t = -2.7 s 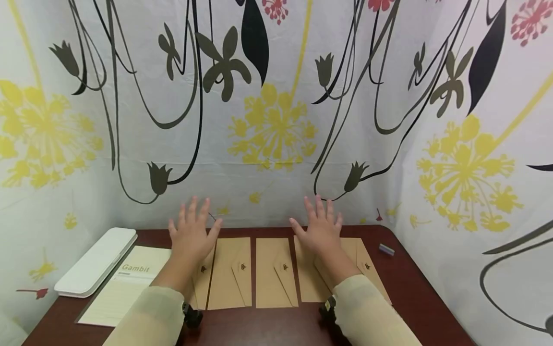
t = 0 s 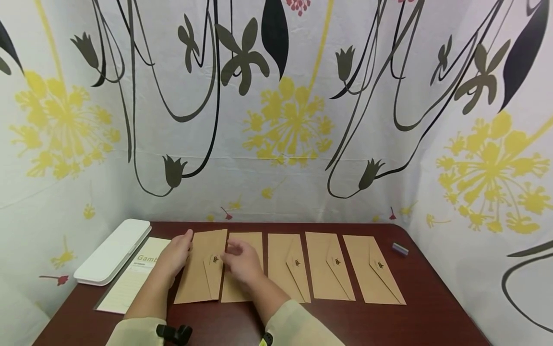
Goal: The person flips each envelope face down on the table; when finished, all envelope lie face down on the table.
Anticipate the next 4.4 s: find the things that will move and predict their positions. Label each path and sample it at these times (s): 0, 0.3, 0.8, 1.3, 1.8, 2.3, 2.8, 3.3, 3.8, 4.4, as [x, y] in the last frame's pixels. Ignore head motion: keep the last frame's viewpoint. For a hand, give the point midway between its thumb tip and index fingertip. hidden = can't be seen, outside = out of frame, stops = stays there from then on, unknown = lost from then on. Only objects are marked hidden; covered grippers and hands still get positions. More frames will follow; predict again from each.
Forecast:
left hand: [198, 236] [202, 233] [222, 237] [222, 237] [218, 234] [211, 232] [199, 239] [198, 246] [206, 242] [232, 229]
right hand: [229, 248] [226, 247] [221, 242] [216, 243] [213, 245] [217, 246] [228, 244] [228, 244] [231, 242] [261, 232]

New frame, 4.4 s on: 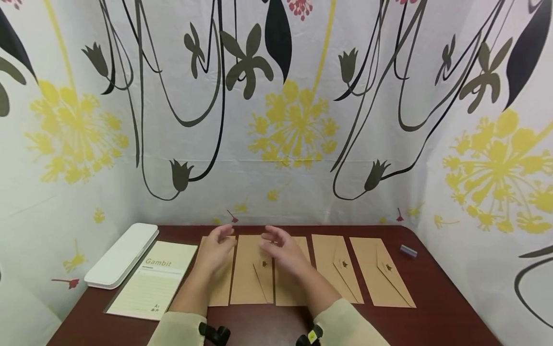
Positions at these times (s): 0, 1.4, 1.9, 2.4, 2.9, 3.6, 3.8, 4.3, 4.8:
left hand: [237, 231] [248, 246] [250, 247] [254, 247] [264, 243] [265, 241] [261, 237] [250, 237] [243, 247]
right hand: [267, 235] [277, 246] [281, 244] [275, 246] [271, 245] [265, 247] [263, 251] [273, 248] [277, 245]

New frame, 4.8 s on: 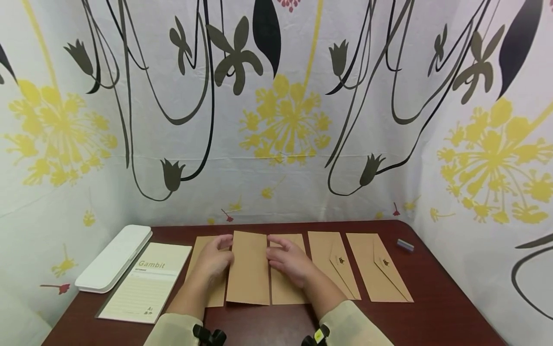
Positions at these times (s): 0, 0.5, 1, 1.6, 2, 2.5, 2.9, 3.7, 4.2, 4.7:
left hand: [237, 247] [238, 250] [248, 239] [284, 240] [281, 245] [283, 248] [284, 250] [296, 253] [307, 251] [302, 244]
right hand: [272, 244] [272, 245] [284, 235] [313, 239] [312, 244] [313, 245] [317, 244] [309, 244] [304, 244] [300, 247]

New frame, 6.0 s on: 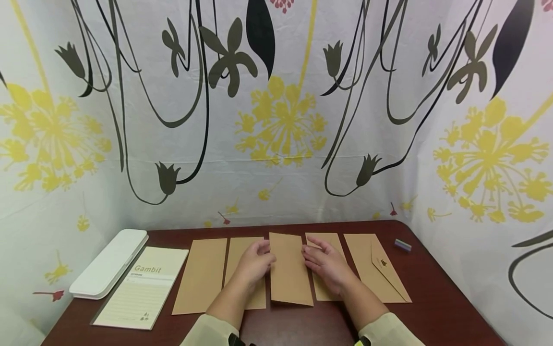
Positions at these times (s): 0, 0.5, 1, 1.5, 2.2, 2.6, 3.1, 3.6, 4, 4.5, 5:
left hand: [277, 249] [277, 251] [292, 241] [316, 249] [326, 258] [326, 259] [324, 258] [331, 265] [340, 261] [340, 256] [337, 254]
right hand: [313, 243] [314, 242] [322, 239] [353, 239] [359, 245] [355, 245] [357, 245] [353, 245] [343, 245] [336, 247] [336, 253]

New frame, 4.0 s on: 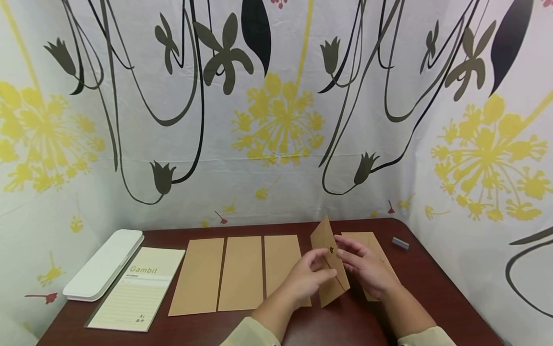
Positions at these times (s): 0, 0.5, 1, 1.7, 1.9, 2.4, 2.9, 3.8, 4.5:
left hand: [338, 260] [338, 255] [335, 253] [323, 254] [318, 255] [322, 258] [343, 256] [370, 263] [373, 265]
right hand: [341, 244] [334, 246] [334, 251] [345, 246] [348, 245] [351, 243] [372, 241] [399, 243] [401, 243]

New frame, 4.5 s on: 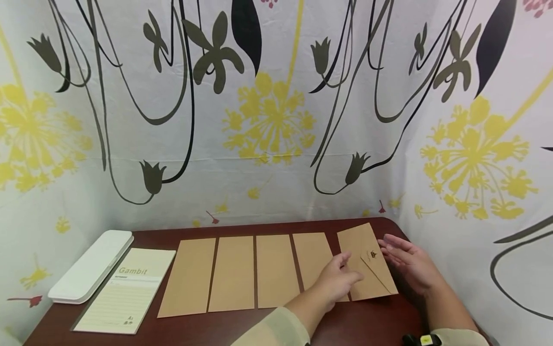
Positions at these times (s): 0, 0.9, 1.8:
left hand: [364, 264] [369, 254] [354, 259]
right hand: [391, 242] [363, 241] [378, 242]

